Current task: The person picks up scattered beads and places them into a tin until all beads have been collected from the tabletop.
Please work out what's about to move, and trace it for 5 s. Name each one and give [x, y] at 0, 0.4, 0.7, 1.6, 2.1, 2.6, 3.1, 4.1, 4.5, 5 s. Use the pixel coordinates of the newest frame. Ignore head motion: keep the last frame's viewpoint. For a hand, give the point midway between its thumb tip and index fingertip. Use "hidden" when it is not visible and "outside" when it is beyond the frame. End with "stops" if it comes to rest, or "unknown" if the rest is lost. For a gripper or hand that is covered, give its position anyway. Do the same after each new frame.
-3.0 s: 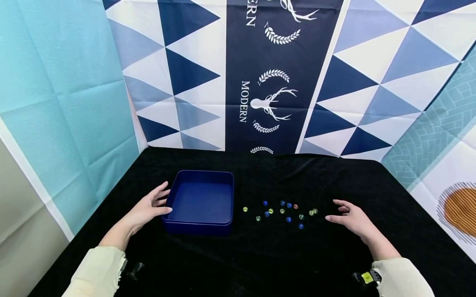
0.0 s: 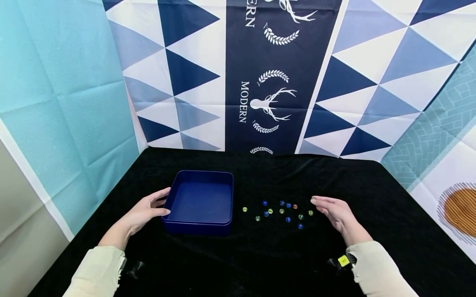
green glass marble: [313, 200] [306, 198] [301, 197] [283, 192] [271, 191] [260, 190] [252, 189] [232, 187] [223, 186] [214, 187]
right hand: [321, 199] [313, 197] [309, 196] [290, 190] [279, 190] [267, 190] [258, 188] [237, 186] [229, 185] [219, 187]

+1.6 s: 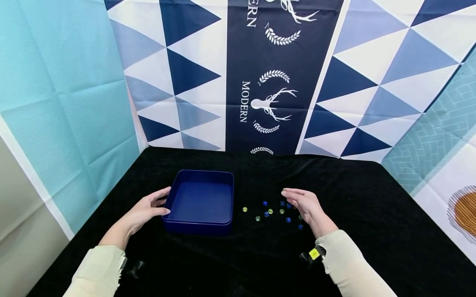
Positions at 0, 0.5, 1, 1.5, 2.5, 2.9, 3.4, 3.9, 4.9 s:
green glass marble: [284, 191] [272, 191] [261, 190] [253, 188] [233, 186] [224, 184] [215, 186] [184, 211] [184, 211]
right hand: [291, 190] [279, 190] [267, 190] [259, 188] [238, 186] [229, 184] [220, 186] [223, 185] [242, 191]

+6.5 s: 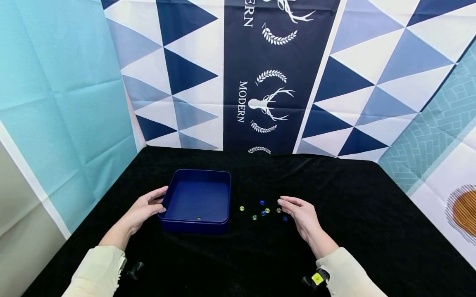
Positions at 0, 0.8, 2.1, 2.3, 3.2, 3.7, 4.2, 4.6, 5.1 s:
yellow-green glass marble: hidden hidden [306, 212] [306, 212] [301, 203] [292, 197] [283, 194] [275, 193] [262, 192]
right hand: [286, 199] [305, 199] [313, 212] [313, 213] [307, 202] [299, 196] [290, 193] [282, 192] [269, 190]

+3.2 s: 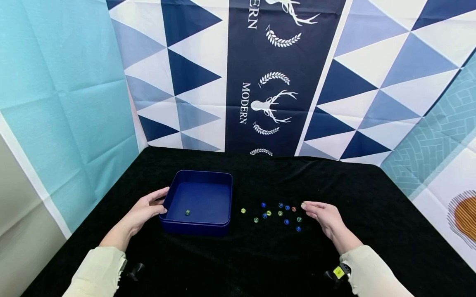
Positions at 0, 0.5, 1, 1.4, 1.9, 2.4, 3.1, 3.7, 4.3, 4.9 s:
yellow-green glass marble: [303, 205] [295, 200] [285, 197] [277, 196] [264, 195] [253, 194] [239, 193] [225, 194] [213, 194] [195, 206]
right hand: [309, 204] [301, 198] [292, 196] [284, 194] [271, 192] [260, 191] [245, 189] [230, 188] [217, 190] [216, 190]

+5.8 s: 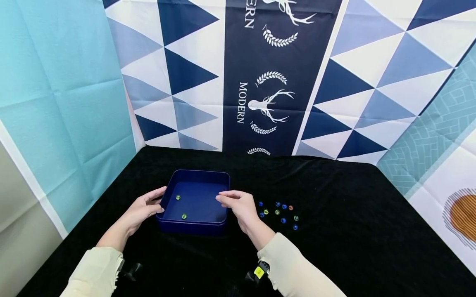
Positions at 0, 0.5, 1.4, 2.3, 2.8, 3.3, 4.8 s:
right hand: [225, 196] [236, 200] [259, 202] [283, 206] [294, 206] [305, 206] [303, 216]

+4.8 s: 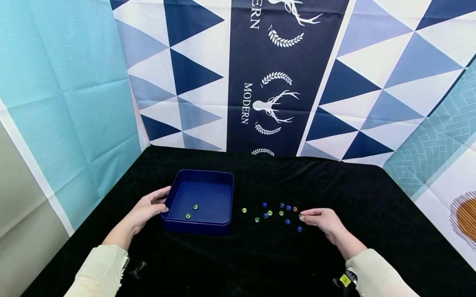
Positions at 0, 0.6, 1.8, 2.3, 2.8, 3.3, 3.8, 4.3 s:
dark green glass marble: [301, 217] [295, 207] [274, 199] [264, 196] [252, 195] [241, 194] [230, 194] [219, 191]
right hand: [308, 218] [301, 208] [281, 199] [271, 196] [260, 195] [248, 194] [237, 194] [226, 191]

